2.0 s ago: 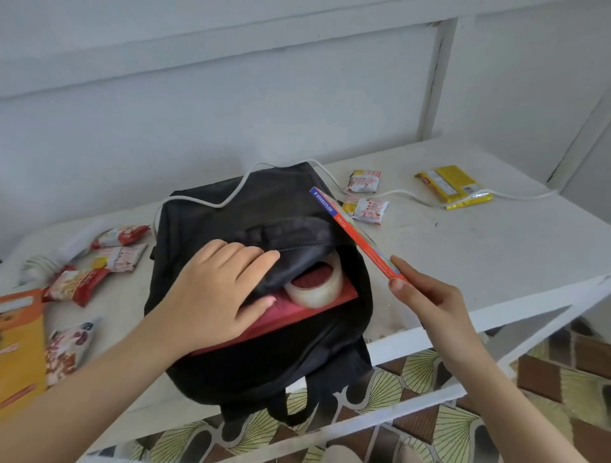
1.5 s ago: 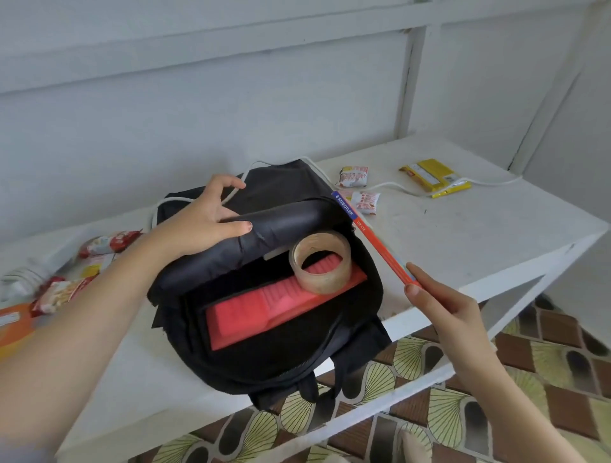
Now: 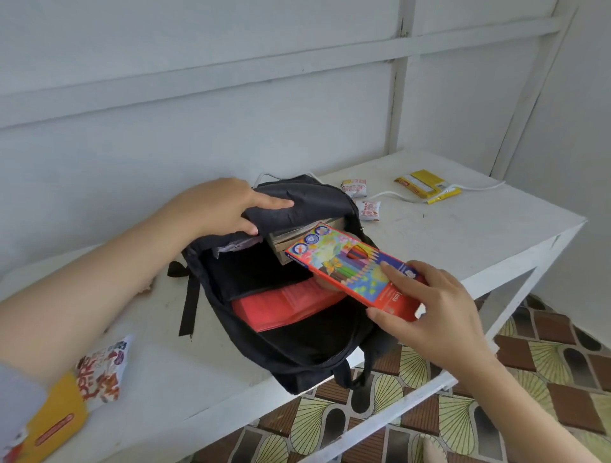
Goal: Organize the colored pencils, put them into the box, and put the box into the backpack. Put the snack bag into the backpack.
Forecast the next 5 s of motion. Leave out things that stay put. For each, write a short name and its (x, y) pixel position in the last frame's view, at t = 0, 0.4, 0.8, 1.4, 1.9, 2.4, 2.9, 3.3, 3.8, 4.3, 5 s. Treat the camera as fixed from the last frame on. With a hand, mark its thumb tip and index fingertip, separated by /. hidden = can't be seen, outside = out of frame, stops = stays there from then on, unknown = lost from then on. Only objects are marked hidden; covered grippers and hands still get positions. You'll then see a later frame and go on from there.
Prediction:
red colored pencil box: (355, 270) (330, 236) (326, 236) (314, 229) (310, 225) (314, 222) (314, 219) hidden hidden hidden hidden
black backpack: (284, 284) (282, 275) (284, 274) (285, 274) (284, 274) (284, 277) (286, 278) (280, 276) (241, 282) stops
yellow pineapple biscuit pouch: (50, 420) (50, 420) (50, 420) (50, 420) (50, 420) (50, 420) (50, 420) (50, 420) outside outside outside
left hand: (260, 225)/(295, 194) (260, 191)/(290, 164) (258, 194)/(286, 168) (257, 198)/(285, 173) (254, 203)/(281, 174) (251, 210)/(277, 180) (253, 213)/(278, 184) (234, 251)/(238, 216) outside outside outside
right hand: (371, 309)/(383, 272) (325, 258)/(353, 233) (327, 266)/(349, 234) (297, 251)/(340, 213) (299, 244)/(334, 222) (294, 246)/(312, 225) (290, 242)/(302, 222) (228, 299)/(229, 289) (62, 398)/(57, 356) (78, 362)/(80, 335) (80, 284)/(128, 229)

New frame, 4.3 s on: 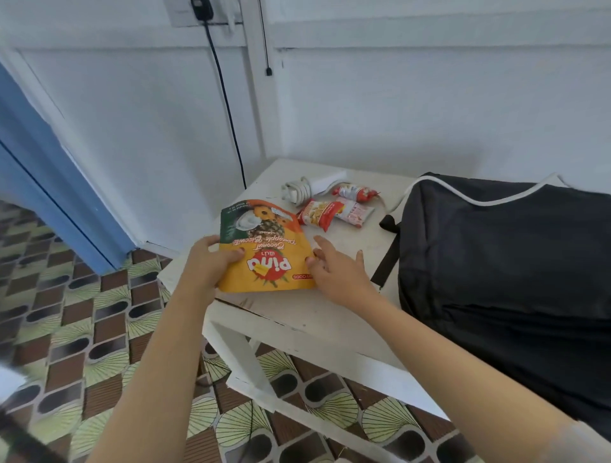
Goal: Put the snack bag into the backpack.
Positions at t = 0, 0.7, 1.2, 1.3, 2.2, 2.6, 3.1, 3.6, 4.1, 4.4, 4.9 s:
black backpack: (516, 291) (516, 291) (516, 291) (516, 291) (528, 326) (505, 321) (497, 316) (505, 294) (531, 299) stops
yellow pineapple biscuit pouch: (264, 246) (316, 187) (513, 193) (563, 208) outside outside outside outside (589, 304) (552, 271) (540, 254)
left hand: (244, 248)/(225, 235) (288, 201)/(282, 172) (502, 247)/(480, 178) (546, 323)/(521, 216) (510, 292)/(551, 242) (491, 238)/(500, 196) (478, 295)/(530, 249) (504, 223)/(583, 192) (551, 188)/outside (532, 197)/outside (551, 185)/outside
right hand: (311, 253)/(315, 233) (376, 206)/(431, 177) (527, 236)/(581, 198) (585, 251)/outside outside outside outside outside outside (544, 275)/(606, 249) (530, 274)/(576, 255)

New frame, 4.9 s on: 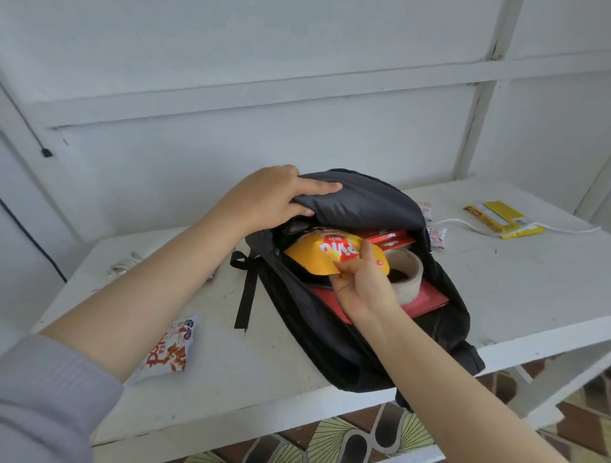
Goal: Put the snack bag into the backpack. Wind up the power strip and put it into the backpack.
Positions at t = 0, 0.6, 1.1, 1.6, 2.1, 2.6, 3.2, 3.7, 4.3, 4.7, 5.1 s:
black backpack: (355, 282) (356, 287) (357, 290) (357, 296) (342, 276) stops
yellow pineapple biscuit pouch: (332, 250) (300, 247) (303, 248) (310, 267) hidden hidden hidden hidden hidden hidden hidden
white power strip with cord: (129, 263) (129, 263) (129, 263) (129, 263) (129, 263) (139, 249) (144, 245) (98, 192) (166, 142) (303, 112) (311, 122)
left hand: (314, 201)/(341, 170) (313, 210)/(339, 181) (308, 207)/(330, 181) (307, 257)/(296, 222) (174, 317)/(179, 297) (122, 272)/(115, 254) (153, 258)/(133, 243) (111, 210)/(86, 206) (187, 178)/(153, 166) (305, 147)/(270, 118) (313, 160)/(275, 136)
right hand: (330, 267)/(355, 240) (303, 252)/(307, 250) (292, 268)/(302, 251) (328, 246)/(316, 259) (239, 236)/(235, 244) (237, 215)/(237, 220) (243, 184)/(239, 191) (270, 119)/(261, 120) (325, 167)/(312, 183) (303, 179)/(315, 156) (342, 174)/(346, 183)

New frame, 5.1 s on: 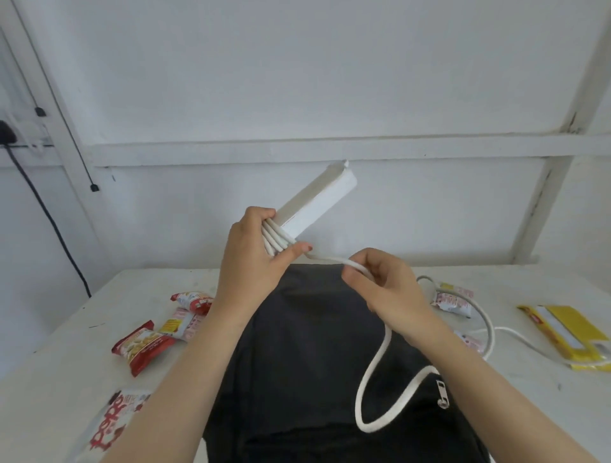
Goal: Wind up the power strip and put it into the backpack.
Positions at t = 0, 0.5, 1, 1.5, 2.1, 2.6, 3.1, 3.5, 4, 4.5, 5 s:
white power strip with cord: (307, 208) (360, 286) (376, 241) (347, 239) (361, 240) (344, 243) (358, 244) (326, 235) (367, 279) (406, 233) (357, 244)
left hand: (312, 245)/(275, 211) (358, 311)/(338, 224) (376, 285)/(320, 220) (323, 262)/(319, 244) (362, 264)/(317, 217) (330, 254)/(317, 242) (358, 266)/(324, 218) (324, 253)/(285, 210) (365, 309)/(322, 212) (387, 291)/(311, 200) (356, 270)/(311, 220)
right hand: (343, 268)/(346, 279) (367, 256)/(350, 258) (381, 253)/(371, 252) (348, 253)/(339, 271) (354, 262)/(342, 261) (369, 288)/(370, 306) (369, 291)/(378, 313) (373, 296)/(371, 303) (383, 244)/(373, 248) (397, 237)/(378, 238) (352, 266)/(337, 268)

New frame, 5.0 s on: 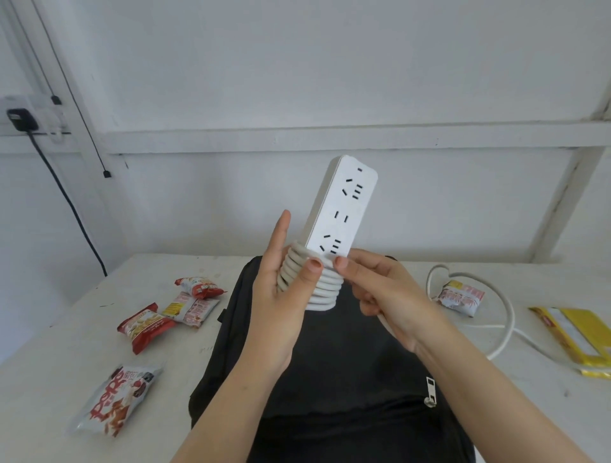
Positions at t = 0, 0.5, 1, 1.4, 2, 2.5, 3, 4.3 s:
white power strip with cord: (332, 232) (325, 227) (291, 234) (315, 276) (307, 232) (302, 249) (281, 234) (296, 247)
left hand: (332, 259)/(294, 207) (321, 256)/(288, 212) (298, 260)/(265, 220) (333, 296)/(280, 220) (293, 267)/(276, 223) (296, 284)/(270, 236) (275, 263)/(253, 235) (307, 268)/(258, 220)
right hand: (334, 256)/(322, 258) (339, 268)/(328, 265) (330, 317)/(360, 329) (330, 270)/(339, 282) (357, 247)/(335, 235) (314, 275)/(307, 272) (346, 284)/(343, 302) (348, 258)/(354, 263)

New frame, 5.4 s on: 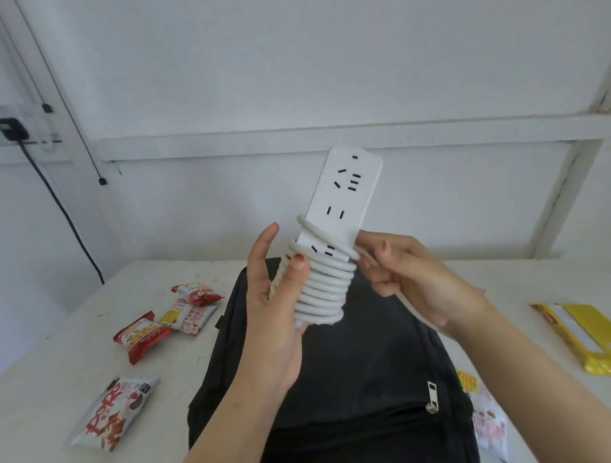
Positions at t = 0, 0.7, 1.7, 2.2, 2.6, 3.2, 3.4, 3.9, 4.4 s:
white power strip with cord: (331, 234) (334, 253) (417, 250) (493, 290) (590, 331) (525, 293) (494, 284) (505, 304) (439, 250)
left hand: (322, 259)/(285, 219) (324, 276)/(308, 237) (410, 278)/(403, 237) (489, 309)/(473, 234) (550, 347)/(520, 232) (514, 308)/(496, 259) (472, 293)/(461, 254) (493, 344)/(475, 273) (433, 276)/(425, 247)
right hand: (369, 244)/(344, 265) (345, 265)/(333, 286) (453, 304)/(482, 330) (517, 271)/(506, 277) (585, 272)/(546, 254) (508, 306)/(541, 321) (524, 280)/(532, 322) (506, 323)/(486, 309) (520, 295)/(499, 295)

